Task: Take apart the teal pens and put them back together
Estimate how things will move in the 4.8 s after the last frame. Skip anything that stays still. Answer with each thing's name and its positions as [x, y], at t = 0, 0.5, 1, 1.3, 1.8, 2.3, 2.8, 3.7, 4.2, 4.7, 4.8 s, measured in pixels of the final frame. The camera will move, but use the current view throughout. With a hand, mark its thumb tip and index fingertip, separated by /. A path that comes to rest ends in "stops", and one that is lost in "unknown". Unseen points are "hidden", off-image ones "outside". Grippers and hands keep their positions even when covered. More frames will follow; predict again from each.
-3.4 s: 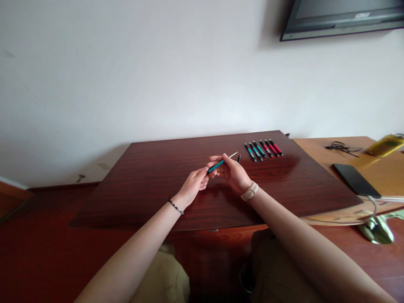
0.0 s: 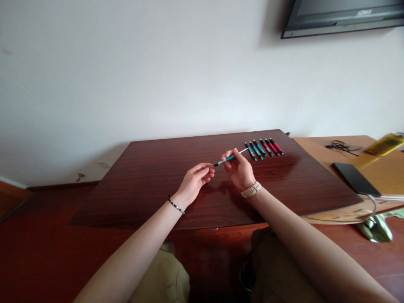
left hand: [211, 169]/[212, 167] [213, 171]/[211, 168] [213, 170]/[210, 170] [212, 171]/[210, 170] [211, 169]/[209, 169] [210, 168]/[211, 174] [210, 167]/[210, 175] [211, 169]/[208, 174] [210, 167]/[209, 175] [209, 167]/[209, 171] [209, 167]/[209, 170]
right hand: [234, 146]/[230, 158] [232, 148]/[232, 160] [237, 148]/[222, 158] [229, 151]/[226, 146] [235, 146]/[222, 155] [235, 147]/[224, 157] stops

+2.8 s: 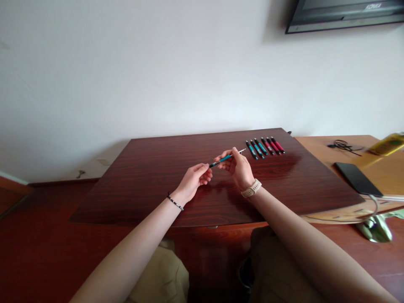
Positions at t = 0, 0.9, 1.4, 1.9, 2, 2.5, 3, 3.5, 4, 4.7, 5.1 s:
teal pen (barrel with refill): [223, 159] [224, 159] [225, 159] [224, 159] [224, 159] [226, 158] [225, 160] [217, 164] [208, 157] stops
left hand: [211, 165]/[210, 173] [212, 167]/[209, 172] [210, 165]/[210, 173] [209, 165]/[209, 169] [209, 165]/[209, 169] [211, 166]/[212, 171] [210, 167]/[209, 168] [213, 169]/[215, 169] [207, 164]/[209, 163] stops
right hand: [234, 146]/[225, 157] [235, 146]/[225, 157] [235, 145]/[227, 156] [235, 146]/[227, 157] [234, 146]/[227, 157] [234, 145]/[227, 156] [231, 147]/[225, 158] [221, 154]/[210, 158] [218, 158]/[215, 150] [226, 164]/[226, 165] [226, 163]/[222, 162]

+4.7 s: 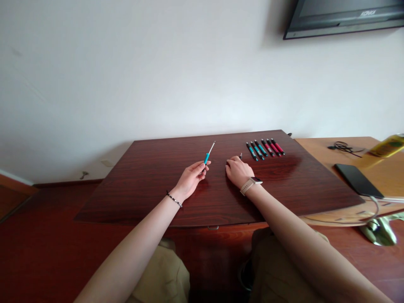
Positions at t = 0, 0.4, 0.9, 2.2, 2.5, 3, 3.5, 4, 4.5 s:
black pen grip with tip: [241, 156] [241, 156] [241, 156] [241, 156] [241, 156] [241, 156] [241, 156] [232, 150] [226, 146]
left hand: [205, 165]/[209, 163] [206, 166]/[210, 164] [206, 167]/[209, 164] [209, 168]/[212, 168] [209, 169]/[212, 169] stops
right hand: [227, 165]/[227, 166] [226, 164]/[223, 163] [223, 155]/[222, 155] [227, 148]/[231, 145] [223, 152]/[227, 147] [218, 157]/[219, 150] [245, 154]/[246, 143] [234, 148]/[233, 147] [230, 143]/[229, 142]

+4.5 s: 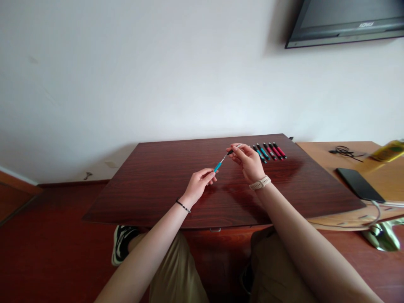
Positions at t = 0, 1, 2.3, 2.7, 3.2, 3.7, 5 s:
teal pen (barrel with refill): [217, 167] [217, 165] [218, 164] [218, 165] [217, 164] [218, 165] [229, 167]
black pen grip with tip: [231, 151] [224, 159] [226, 163] [227, 164] [225, 164] [227, 166] [233, 158]
left hand: [215, 173]/[218, 173] [215, 170]/[216, 171] [213, 163]/[215, 163] [214, 164]/[215, 164] [211, 163]/[208, 159] [213, 166]/[215, 164] [225, 180]/[228, 170]
right hand: [235, 147]/[234, 147] [225, 156]/[223, 157] [227, 161]/[228, 169] [227, 164]/[229, 169] [226, 165]/[227, 169] [228, 166]/[228, 168] [235, 155]/[233, 157]

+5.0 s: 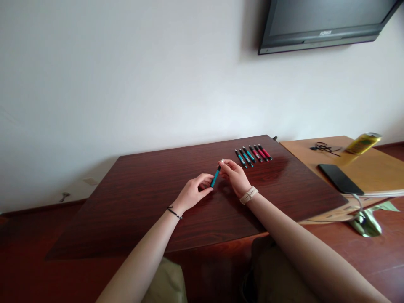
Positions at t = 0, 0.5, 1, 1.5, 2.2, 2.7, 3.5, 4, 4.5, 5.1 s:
teal pen (barrel with refill): [216, 177] [218, 183] [227, 160] [234, 161] [233, 161] [233, 161] [233, 160] [207, 164] [158, 173] [154, 175]
black pen grip with tip: [220, 167] [217, 170] [224, 152] [232, 155] [231, 155] [231, 155] [231, 155] [206, 156] hidden hidden
left hand: [214, 191]/[215, 179] [221, 181]/[220, 176] [230, 159]/[223, 148] [232, 157]/[232, 153] [215, 178]/[220, 173] [202, 203]/[210, 186] [206, 208]/[212, 198] [185, 215]/[191, 208] [176, 211]/[179, 203] [177, 214]/[180, 205]
right hand: [221, 163]/[220, 165] [218, 167]/[217, 164] [231, 173]/[231, 169] [238, 171]/[240, 172] [221, 186]/[218, 184] [207, 209]/[199, 196] [235, 161]/[239, 162] [204, 161]/[208, 159] [152, 173]/[161, 169] [149, 171]/[159, 171]

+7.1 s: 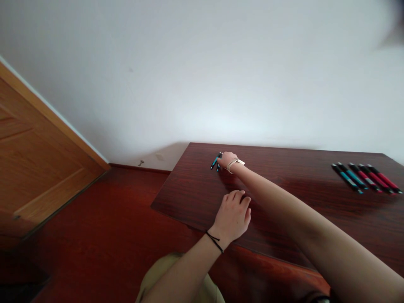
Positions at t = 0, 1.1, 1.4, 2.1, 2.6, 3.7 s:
teal pen: [347, 178] [338, 168] [333, 172] [231, 160] [223, 161] [222, 162]
left hand: [250, 211]/[252, 201] [217, 163]/[217, 163] [215, 162]/[216, 163] [218, 162]/[217, 164] [213, 169]/[217, 165] [216, 169]/[220, 168]
right hand: [218, 160]/[222, 161] [334, 170]/[344, 170] [324, 166]/[330, 172] [229, 159]/[229, 163] [222, 161]/[224, 157] [270, 162]/[267, 158]

